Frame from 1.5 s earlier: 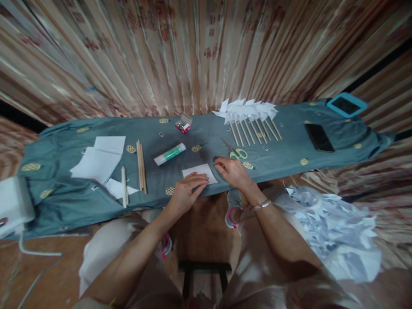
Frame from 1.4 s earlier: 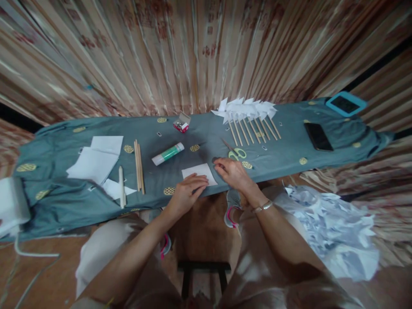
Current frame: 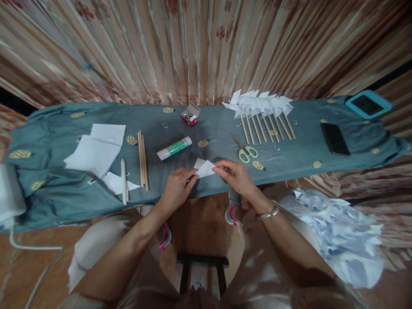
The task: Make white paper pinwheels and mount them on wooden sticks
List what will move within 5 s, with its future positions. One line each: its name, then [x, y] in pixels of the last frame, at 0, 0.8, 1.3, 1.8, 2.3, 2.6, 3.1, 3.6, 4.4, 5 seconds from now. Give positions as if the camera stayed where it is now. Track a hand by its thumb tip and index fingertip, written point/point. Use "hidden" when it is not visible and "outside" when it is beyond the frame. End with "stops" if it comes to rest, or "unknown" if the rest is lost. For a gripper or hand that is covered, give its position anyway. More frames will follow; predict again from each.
left hand: [197, 176]/[200, 174] [195, 176]/[199, 172] [196, 175]/[198, 169] [203, 183]/[204, 168] [205, 185]/[203, 168] [205, 187]/[203, 168] [204, 188]/[204, 169] [196, 194]/[197, 174] [188, 198]/[190, 180] [189, 193]/[190, 182]
right hand: [213, 169]/[212, 170] [211, 165]/[212, 167] [210, 164]/[212, 167] [209, 163]/[211, 166] [209, 162]/[210, 165] [206, 166]/[208, 161] [207, 168]/[209, 161] [217, 165]/[214, 160] [222, 159]/[214, 156] [212, 168]/[208, 163]

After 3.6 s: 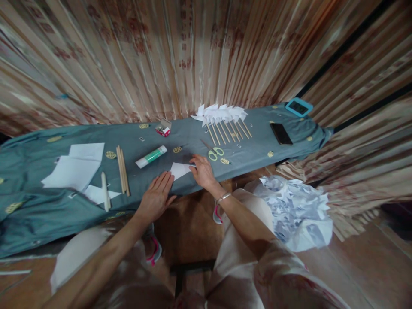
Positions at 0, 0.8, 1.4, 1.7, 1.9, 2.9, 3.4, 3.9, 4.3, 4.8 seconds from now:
white paper square: [180, 170] [179, 171] [178, 172] [177, 172] [176, 170] [171, 167] [175, 172] [180, 170] [180, 174] [182, 175]
left hand: [175, 194]/[174, 177] [168, 198]/[168, 183] [167, 193]/[168, 184] [166, 189]/[165, 178] [162, 180]/[162, 172] [168, 170]/[167, 162] [169, 171]/[161, 155] [168, 174]/[175, 169] [173, 177]/[176, 179] [174, 182]/[178, 182]
right hand: [191, 167]/[188, 163] [194, 161]/[188, 160] [187, 170]/[183, 167] [188, 169]/[185, 167] [187, 168]/[184, 166] [179, 174]/[175, 173] [181, 175]/[179, 178] [190, 172]/[185, 172] [189, 177]/[182, 175] [190, 180]/[185, 179]

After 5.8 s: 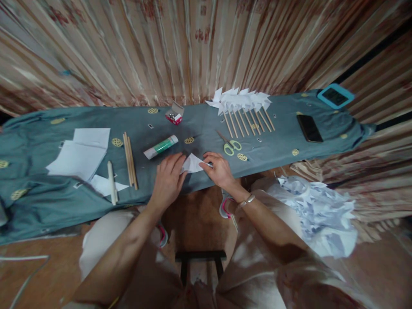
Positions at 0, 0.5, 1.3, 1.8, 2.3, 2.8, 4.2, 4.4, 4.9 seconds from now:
white paper square: [192, 165] [192, 162] [192, 162] [194, 164] [193, 166] [190, 166] [187, 161] [180, 139] [168, 130]
green-handled scissors: [229, 145] [229, 145] [229, 145] [229, 145] [229, 145] [229, 145] [226, 145] [221, 147] [205, 143]
left hand: [186, 171]/[186, 159] [201, 187]/[198, 169] [201, 186]/[198, 168] [198, 187]/[195, 169] [182, 194]/[178, 176] [182, 191]/[177, 174] [183, 161]/[176, 161] [178, 143]/[172, 142] [164, 133]/[158, 133]
right hand: [200, 164]/[201, 166] [200, 163]/[201, 165] [200, 163]/[201, 165] [206, 165]/[206, 164] [215, 165]/[210, 165] [205, 167]/[203, 166] [230, 151]/[230, 147] [223, 151]/[223, 146] [205, 142]/[198, 145]

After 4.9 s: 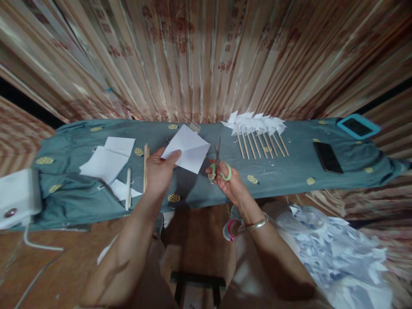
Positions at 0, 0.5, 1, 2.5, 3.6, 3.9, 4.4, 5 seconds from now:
white paper square: [187, 149] [195, 161] [182, 153] [185, 153] [190, 156] stops
green-handled scissors: [219, 164] [220, 164] [200, 191] [200, 189] [202, 186] stops
left hand: [183, 151]/[177, 150] [195, 158]/[193, 158] [181, 151]/[182, 150] [183, 151]/[183, 151] [189, 155]/[190, 155] stops
right hand: [219, 163]/[211, 164] [209, 166]/[213, 165] [195, 203]/[191, 197] [192, 205]/[193, 196] [194, 203]/[197, 194] [194, 201]/[197, 194] stops

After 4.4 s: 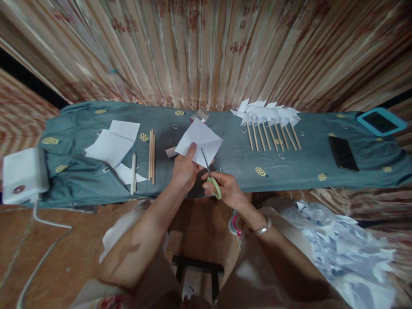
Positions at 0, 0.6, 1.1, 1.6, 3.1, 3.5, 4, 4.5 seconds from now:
white paper square: [200, 143] [199, 143] [188, 135] [210, 153] [211, 150] [199, 139] stops
green-handled scissors: [210, 174] [210, 174] [214, 176] [246, 156] [234, 163] [213, 180] stops
left hand: [198, 143]/[200, 143] [198, 141]/[200, 143] [188, 135]/[187, 136] [211, 149]/[208, 149] [218, 154]/[209, 149] [205, 145]/[198, 142] [207, 146]/[200, 144] [207, 146]/[200, 144]
right hand: [201, 188]/[203, 183] [201, 186]/[202, 183] [206, 189]/[208, 184] [234, 156]/[235, 154] [220, 167]/[223, 164] [207, 192]/[204, 187] stops

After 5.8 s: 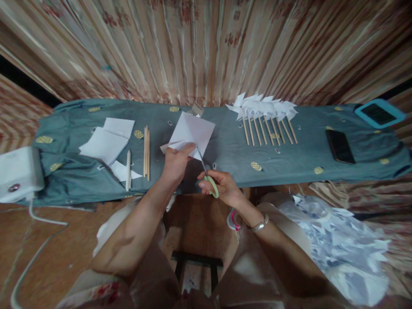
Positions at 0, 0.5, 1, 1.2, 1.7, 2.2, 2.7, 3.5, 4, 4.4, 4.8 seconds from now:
white paper square: [192, 136] [196, 138] [199, 139] [199, 139] [200, 141] [199, 140] [197, 137] [207, 151] [217, 159] [223, 151] [227, 147]
green-handled scissors: [206, 173] [207, 171] [208, 170] [208, 170] [209, 170] [208, 169] [207, 171] [244, 150] [240, 144] [250, 139] [255, 137]
left hand: [197, 144]/[192, 142] [200, 148]/[196, 146] [202, 150]/[197, 148] [202, 150]/[198, 147] [202, 151]/[198, 149] [202, 151]/[198, 148] [199, 149]/[196, 146] [209, 157]/[202, 149] unknown
right hand: [197, 184]/[199, 181] [198, 183]/[200, 180] [198, 182]/[201, 178] [198, 183]/[202, 178] [199, 183]/[202, 178] [197, 182]/[202, 178] [196, 184]/[200, 180] [231, 145]/[229, 146] [222, 145]/[227, 142] [233, 137]/[237, 138] [238, 137]/[243, 136]

